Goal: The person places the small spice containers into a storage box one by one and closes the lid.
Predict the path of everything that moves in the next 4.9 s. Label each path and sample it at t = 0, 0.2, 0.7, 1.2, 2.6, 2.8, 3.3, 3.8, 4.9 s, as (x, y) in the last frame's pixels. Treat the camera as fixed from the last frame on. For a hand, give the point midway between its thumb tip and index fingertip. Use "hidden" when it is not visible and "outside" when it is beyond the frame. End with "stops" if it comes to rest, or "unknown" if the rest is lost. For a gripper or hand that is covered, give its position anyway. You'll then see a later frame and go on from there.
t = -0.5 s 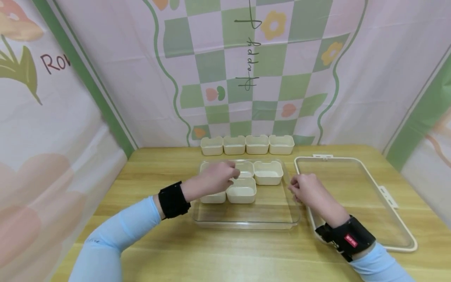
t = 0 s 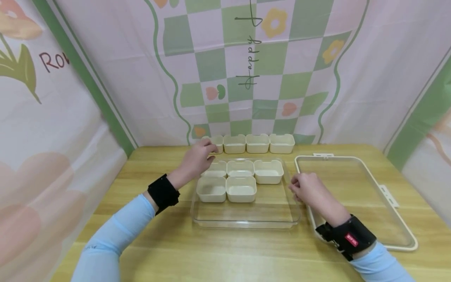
left hand: (225, 155) (221, 152) (216, 147) (216, 145) (219, 148) (217, 148) (216, 146) (215, 144) (219, 141)

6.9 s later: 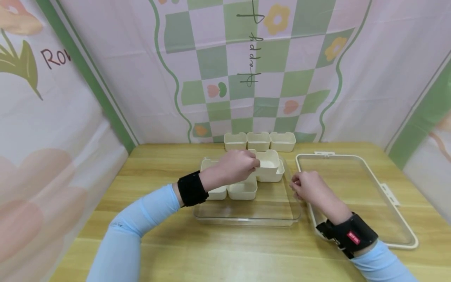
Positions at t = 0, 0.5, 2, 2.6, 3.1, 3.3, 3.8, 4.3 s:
small cream spice container: (265, 164) (273, 170) (276, 186) stops
left hand: (264, 168) (272, 174) (275, 189) (274, 191) (274, 192) stops

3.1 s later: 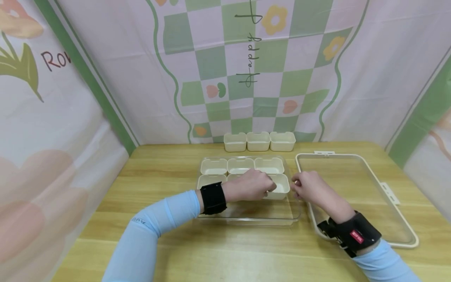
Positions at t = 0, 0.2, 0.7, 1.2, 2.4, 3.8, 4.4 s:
left hand: (274, 192) (275, 193) (275, 193) (276, 194) (272, 176) (241, 137) (241, 139)

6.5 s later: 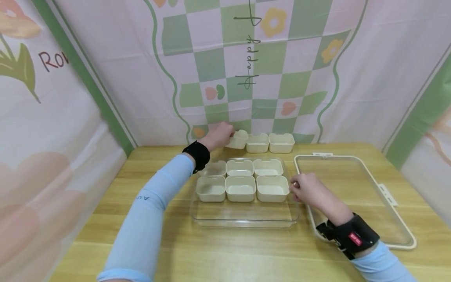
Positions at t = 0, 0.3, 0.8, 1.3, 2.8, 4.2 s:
small cream spice container: (237, 139) (238, 138) (238, 138) (239, 140) (231, 154) (221, 185)
left hand: (236, 135) (235, 136) (234, 138) (234, 143) (230, 161) (217, 193)

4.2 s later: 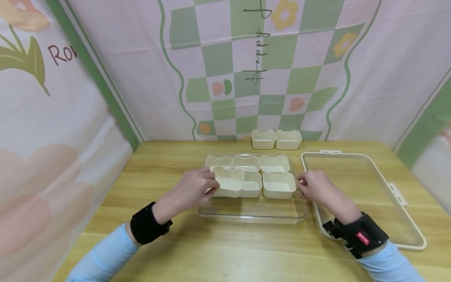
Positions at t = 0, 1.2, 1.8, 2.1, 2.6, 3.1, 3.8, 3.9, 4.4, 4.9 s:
small cream spice container: (228, 182) (220, 201) (218, 202) (218, 202) (217, 202) (216, 202) (223, 203) stops
left hand: (223, 189) (216, 207) (213, 210) (211, 211) (211, 211) (212, 211) (213, 207) (216, 204) (238, 180) (253, 157)

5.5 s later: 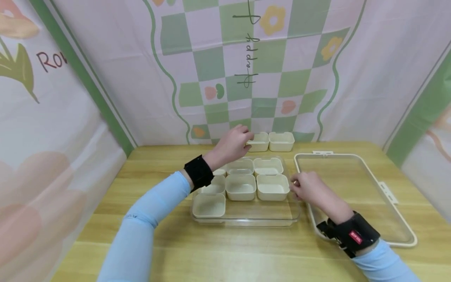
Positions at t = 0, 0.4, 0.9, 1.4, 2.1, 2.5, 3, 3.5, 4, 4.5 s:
left hand: (260, 144) (263, 138) (260, 136) (262, 139) (265, 139) (265, 137) (266, 136) (265, 135) (264, 135) (260, 137)

